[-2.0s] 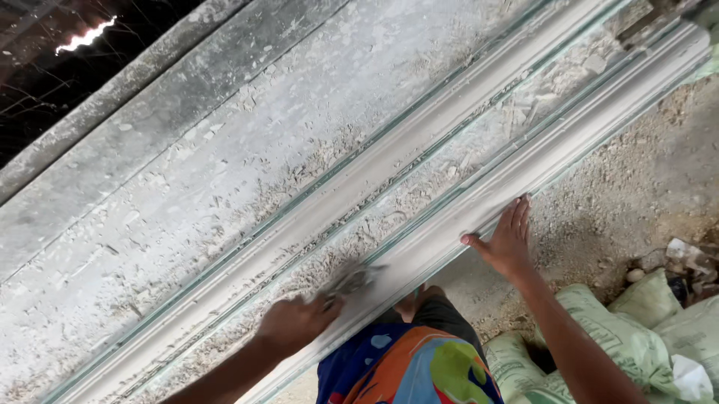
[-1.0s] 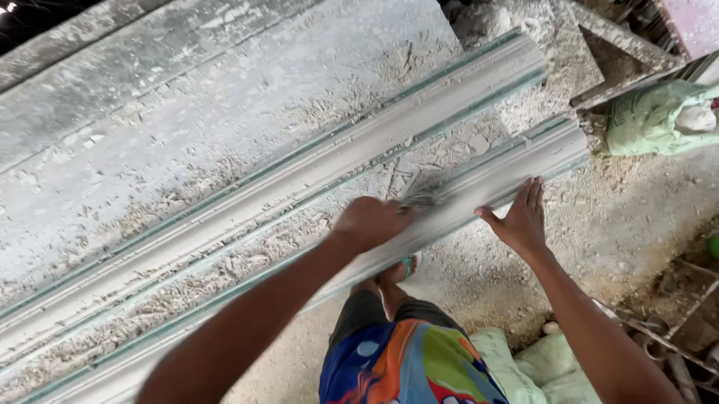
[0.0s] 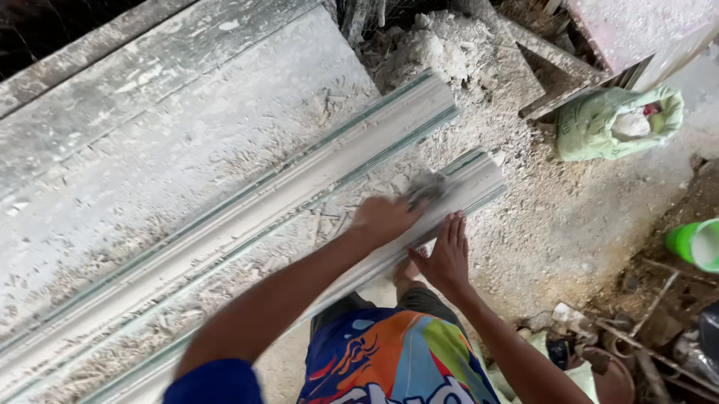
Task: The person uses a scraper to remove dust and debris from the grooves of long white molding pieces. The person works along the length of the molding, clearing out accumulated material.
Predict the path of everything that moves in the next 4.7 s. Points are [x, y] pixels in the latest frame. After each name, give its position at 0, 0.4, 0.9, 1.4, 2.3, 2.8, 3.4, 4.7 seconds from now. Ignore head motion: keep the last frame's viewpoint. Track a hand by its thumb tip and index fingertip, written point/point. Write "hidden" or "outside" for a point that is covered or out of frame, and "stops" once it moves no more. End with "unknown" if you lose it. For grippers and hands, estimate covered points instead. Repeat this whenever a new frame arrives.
metal hand scraper: [421, 192] [376, 227] [437, 187] [470, 152] [403, 262] [393, 255] [497, 201] [560, 204]
left hand: [396, 225]/[418, 214] [357, 257]/[380, 243] [428, 215]/[439, 203] [459, 176]/[463, 163] [382, 296]/[389, 282] [381, 284]/[383, 276] [478, 229]/[474, 224] [558, 243]/[549, 224]
right hand: [409, 258]/[452, 222] [478, 208]/[505, 177] [477, 205]/[498, 195] [477, 204]/[495, 197] [524, 193]/[503, 196] [496, 222]/[472, 213] [503, 219]/[477, 214] [537, 215]/[535, 216]

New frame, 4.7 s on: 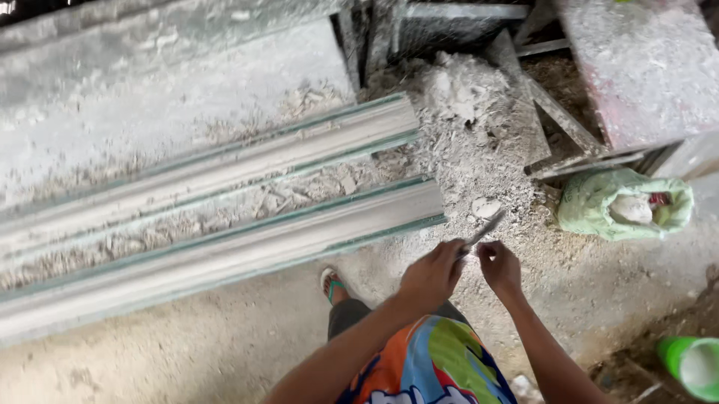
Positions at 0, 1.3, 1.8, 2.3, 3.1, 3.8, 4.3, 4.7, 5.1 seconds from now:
metal hand scraper: [479, 235] [248, 278] [218, 278] [220, 290] [182, 297] [124, 307] [39, 331] outside outside
left hand: [464, 270]/[464, 252] [258, 291]/[256, 275] [229, 290]/[228, 284] [216, 296]/[214, 290] [201, 321]/[181, 294] [127, 321]/[121, 309] [49, 342]/[43, 329] [7, 356]/[9, 341] [3, 355]/outside
right hand: [476, 250]/[478, 253] [270, 290]/[261, 275] [230, 294]/[226, 280] [221, 304]/[223, 285] [185, 307]/[187, 294] [133, 318]/[132, 304] [47, 345]/[52, 328] outside outside/[9, 339]

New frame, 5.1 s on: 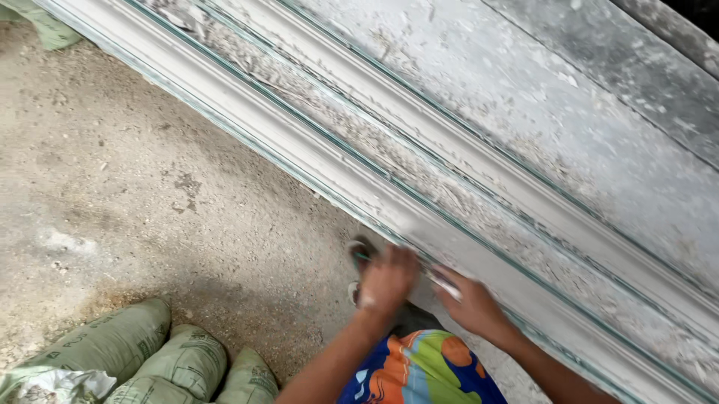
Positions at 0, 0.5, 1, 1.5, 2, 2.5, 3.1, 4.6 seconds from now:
metal hand scraper: [434, 273] [353, 222] [230, 148] [112, 58] [62, 27] outside outside [69, 5]
left hand: [401, 271]/[403, 257] [322, 220]/[325, 205] [216, 146]/[221, 138] [134, 91]/[137, 84] [56, 39]/[60, 35] outside outside [35, 6]/[67, 17]
right hand: [433, 293]/[430, 270] [346, 234]/[346, 217] [219, 151]/[233, 142] [88, 64]/[122, 66] [50, 36]/[74, 32] outside outside [121, 89]/[138, 89]

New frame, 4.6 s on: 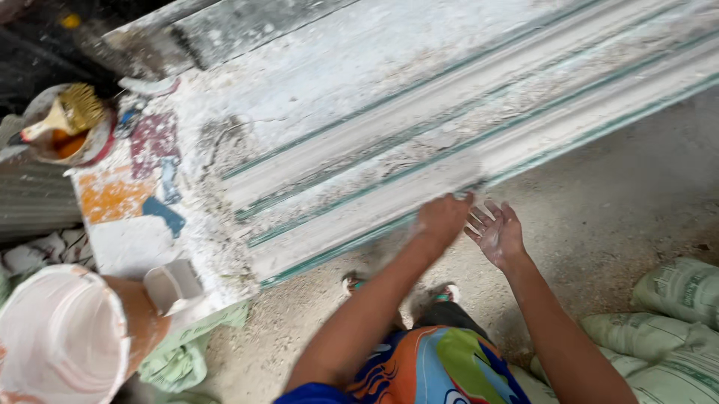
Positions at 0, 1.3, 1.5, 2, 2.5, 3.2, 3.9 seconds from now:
metal hand scraper: [472, 189] [624, 113] [716, 71] outside outside outside outside
left hand: [462, 213]/[469, 200] [619, 137]/[613, 124] [700, 93]/[696, 85] outside outside outside outside
right hand: [507, 209]/[488, 208] [714, 163]/[690, 167] outside/[708, 134] outside outside outside outside

